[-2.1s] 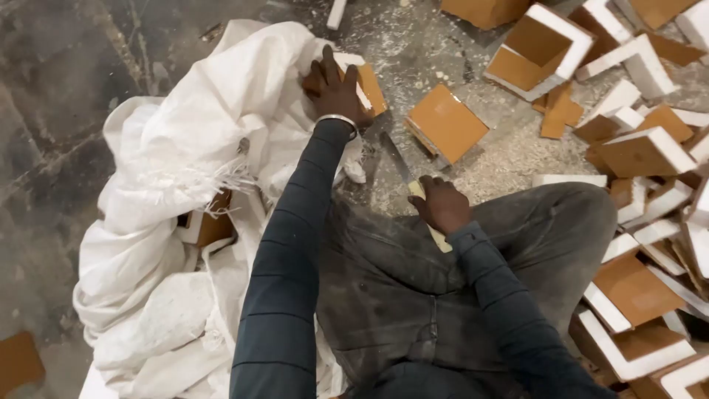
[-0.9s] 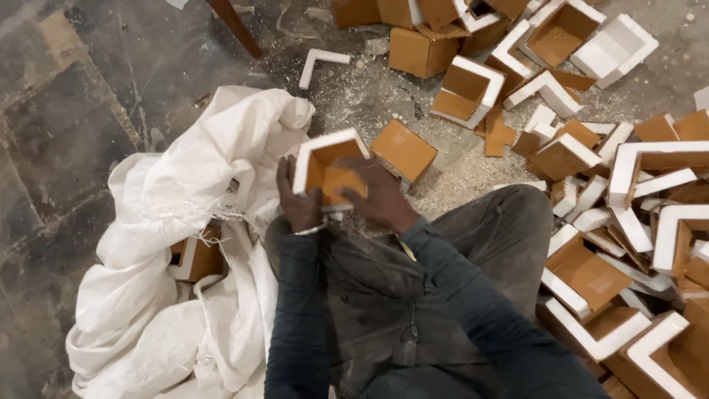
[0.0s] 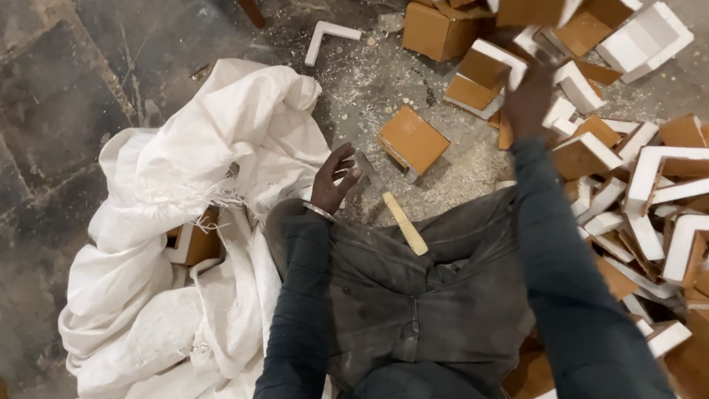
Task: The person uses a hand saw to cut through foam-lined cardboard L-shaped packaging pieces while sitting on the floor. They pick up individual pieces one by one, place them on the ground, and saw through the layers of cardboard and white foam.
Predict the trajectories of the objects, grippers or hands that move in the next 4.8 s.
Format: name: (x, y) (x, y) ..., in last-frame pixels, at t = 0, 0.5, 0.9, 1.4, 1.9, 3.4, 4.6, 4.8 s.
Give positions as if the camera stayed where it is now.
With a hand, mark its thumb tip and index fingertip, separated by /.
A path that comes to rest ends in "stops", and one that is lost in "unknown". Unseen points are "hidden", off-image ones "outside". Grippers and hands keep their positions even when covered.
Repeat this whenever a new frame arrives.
hand saw with pale handle: (389, 199) (389, 199) (389, 199) (389, 199) (387, 187) (394, 183) (395, 179) (393, 168)
foam-lined cardboard corner piece: (413, 142) (434, 124) (520, 10) outside stops
foam-lined cardboard channel piece: (194, 241) (194, 241) (194, 241) (194, 241) (194, 241) (163, 277) (190, 264) (203, 266)
left hand: (359, 172)/(349, 144) (367, 174)/(361, 150) (368, 174)/(360, 151) (370, 174)/(361, 153) (289, 180)/(285, 170) (73, 302)/(96, 281) (104, 325)/(113, 284) (115, 331)/(122, 293)
right hand: (494, 73)/(530, 54) (443, 127)/(459, 99) (550, 53)/(549, 41) (454, 117)/(454, 109) (398, 208)/(399, 185) (405, 202)/(402, 180) (411, 189)/(406, 170) (412, 186)/(406, 169)

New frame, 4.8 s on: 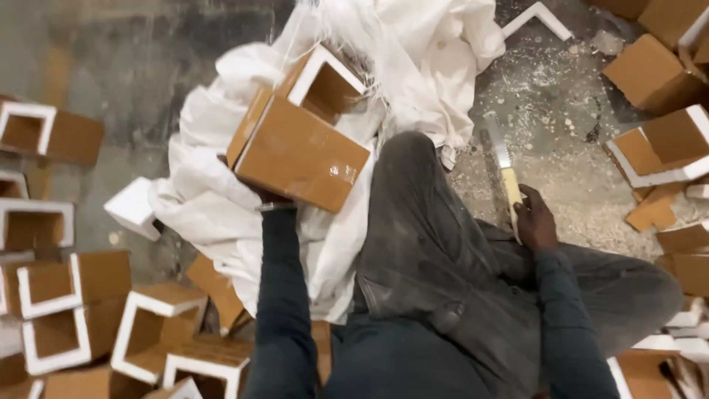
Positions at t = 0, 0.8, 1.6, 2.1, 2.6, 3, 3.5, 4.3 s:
hand saw with pale handle: (507, 177) (506, 170) (626, 166) (610, 169) (605, 182) (561, 171) (548, 158) (543, 162)
foam-lined cardboard channel piece: (299, 152) (249, 178) (502, 136) (504, 144) (531, 127) (549, 119) stops
white woven sack: (338, 127) (338, 127) (338, 127) (325, 117) (316, 108) stops
left hand: (216, 155)/(235, 131) (264, 180)/(271, 163) (531, 176)/(537, 150) (386, 84)/(378, 60) (509, 153)/(523, 132) (526, 147)/(541, 127) (530, 142)/(544, 124) (520, 139)/(529, 129)
right hand: (514, 204)/(520, 186) (517, 195)/(520, 179) (582, 188)/(593, 190) (572, 193)/(581, 187) (577, 204)/(580, 195) (544, 189)/(554, 185) (533, 183)/(552, 173) (529, 186)/(551, 175)

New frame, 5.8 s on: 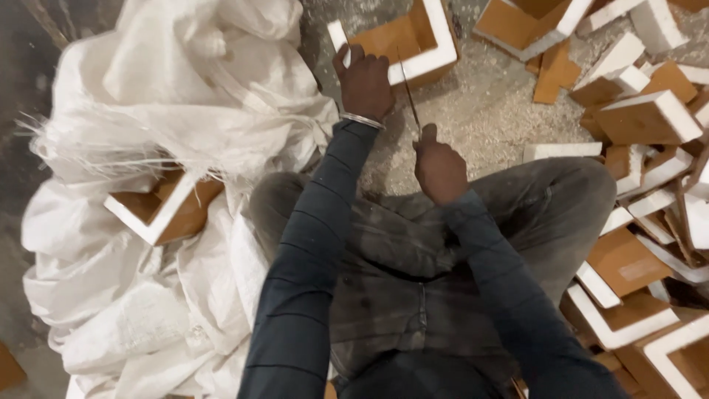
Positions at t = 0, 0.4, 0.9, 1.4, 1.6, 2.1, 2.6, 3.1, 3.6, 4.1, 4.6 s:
hand saw with pale handle: (418, 125) (407, 99) (407, 111) (408, 92) (412, 124) (404, 102) (409, 104) (413, 111) (412, 101) (410, 99) (406, 100)
foam-lined cardboard channel piece: (393, 47) (393, 51) (395, 51) (402, 49) (405, 91) (397, 82) (400, 68) (396, 60) stops
left hand: (385, 78)/(384, 75) (384, 79)/(386, 77) (393, 78)/(387, 67) (387, 81)/(391, 68) (388, 111)/(378, 82) (402, 98)/(405, 56) (392, 90)/(400, 38) (386, 82)/(404, 35) (409, 102)/(400, 32) (395, 97)/(400, 29) (393, 97)/(399, 28)
right hand: (416, 144)/(428, 136) (410, 122)/(419, 113) (408, 126)/(419, 108) (399, 114)/(414, 95) (411, 134)/(416, 118) (404, 129)/(418, 112) (415, 134)/(421, 117) (418, 145)/(423, 124) (417, 139)/(422, 117) (415, 142)/(420, 117) (410, 139)/(415, 119)

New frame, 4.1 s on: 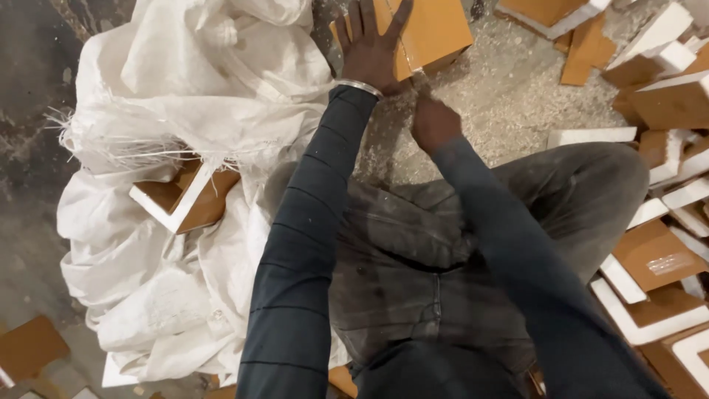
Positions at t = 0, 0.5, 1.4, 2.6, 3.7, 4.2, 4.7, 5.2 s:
hand saw with pale handle: (419, 78) (414, 79) (416, 82) (426, 138) (414, 84) (429, 172) (411, 151) (411, 151)
foam-lined cardboard channel piece: (403, 38) (399, 35) (403, 26) (377, 45) (372, 42) (371, 55) (364, 53) (351, 69)
sawn foam-lined cardboard corner piece: hidden hidden hidden (452, 43) (452, 43) (452, 43) (468, 50) (449, 27)
left hand: (403, 76)/(407, 2) (401, 75)/(406, 0) (401, 71)/outside (394, 71)/outside (388, 69)/(389, 16) (388, 78)/(389, 16) (381, 85)/(371, 26) (371, 103)/(340, 45)
right hand: (423, 123)/(429, 97) (419, 119)/(424, 99) (418, 119)/(426, 98) (421, 153)/(425, 146) (415, 105)/(419, 83) (426, 182)/(440, 160) (447, 77)/(492, 23) (465, 11)/outside

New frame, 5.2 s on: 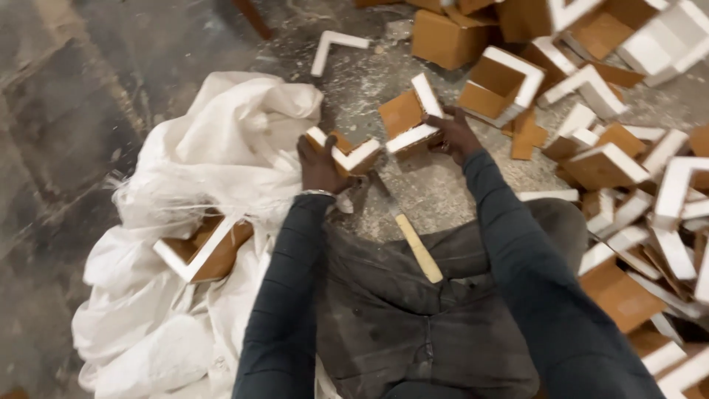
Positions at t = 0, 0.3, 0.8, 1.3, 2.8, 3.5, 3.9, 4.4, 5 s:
hand saw with pale handle: (401, 219) (401, 219) (401, 219) (401, 219) (390, 222) (386, 215) (393, 161) (413, 138) (452, 152)
foam-lined cardboard channel piece: (342, 153) (344, 158) (360, 113) (365, 114) (365, 114) (365, 114) (365, 114) (393, 87) (382, 90)
sawn foam-lined cardboard corner piece: (412, 120) (383, 41) (349, 56) (349, 56) (349, 56) (349, 56) (349, 56) (349, 56) hidden
foam-lined cardboard channel piece: (204, 248) (204, 248) (204, 248) (184, 247) (75, 218) (215, 120) (187, 185) (244, 179) (353, 144)
left hand: (359, 179)/(334, 135) (360, 187)/(333, 143) (388, 161)/(342, 120) (202, 254)/(165, 251) (81, 242)/(30, 240) (213, 141)/(180, 119) (200, 220)/(162, 206) (260, 210)/(233, 189) (356, 169)/(354, 145)
right hand: (425, 113)/(444, 103) (425, 49)/(442, 47) (442, 183)/(456, 156) (417, 204)/(417, 185) (404, 240)/(394, 220) (402, 231)/(393, 213) (409, 179)/(403, 163) (427, 155)/(423, 139) (450, 183)/(442, 170)

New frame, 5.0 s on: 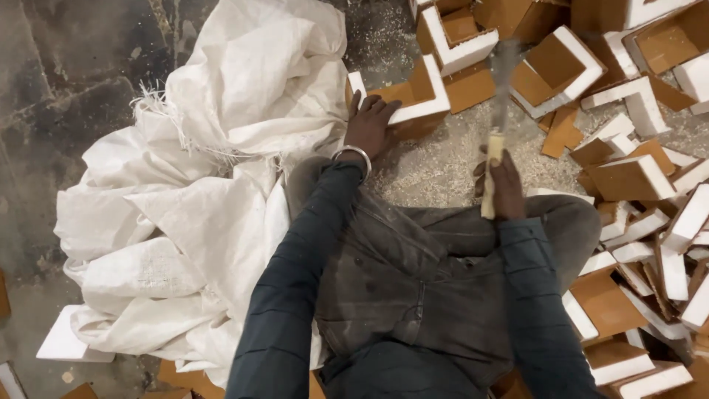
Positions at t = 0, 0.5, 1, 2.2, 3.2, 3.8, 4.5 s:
hand saw with pale handle: (496, 133) (452, 142) (425, 138) (428, 139) (430, 145) (428, 166) (422, 128)
foam-lined cardboard channel piece: (399, 100) (404, 96) (406, 91) stops
left hand: (394, 128)/(399, 101) (402, 127)/(402, 103) (404, 128)/(403, 104) (407, 125)/(404, 97) (401, 123)/(402, 109) stops
right hand: (490, 162)/(483, 149) (453, 162)/(448, 158) (425, 156)/(436, 134) (428, 160)/(441, 140) (432, 167)/(442, 151) (431, 183)/(440, 162) (424, 155)/(430, 147)

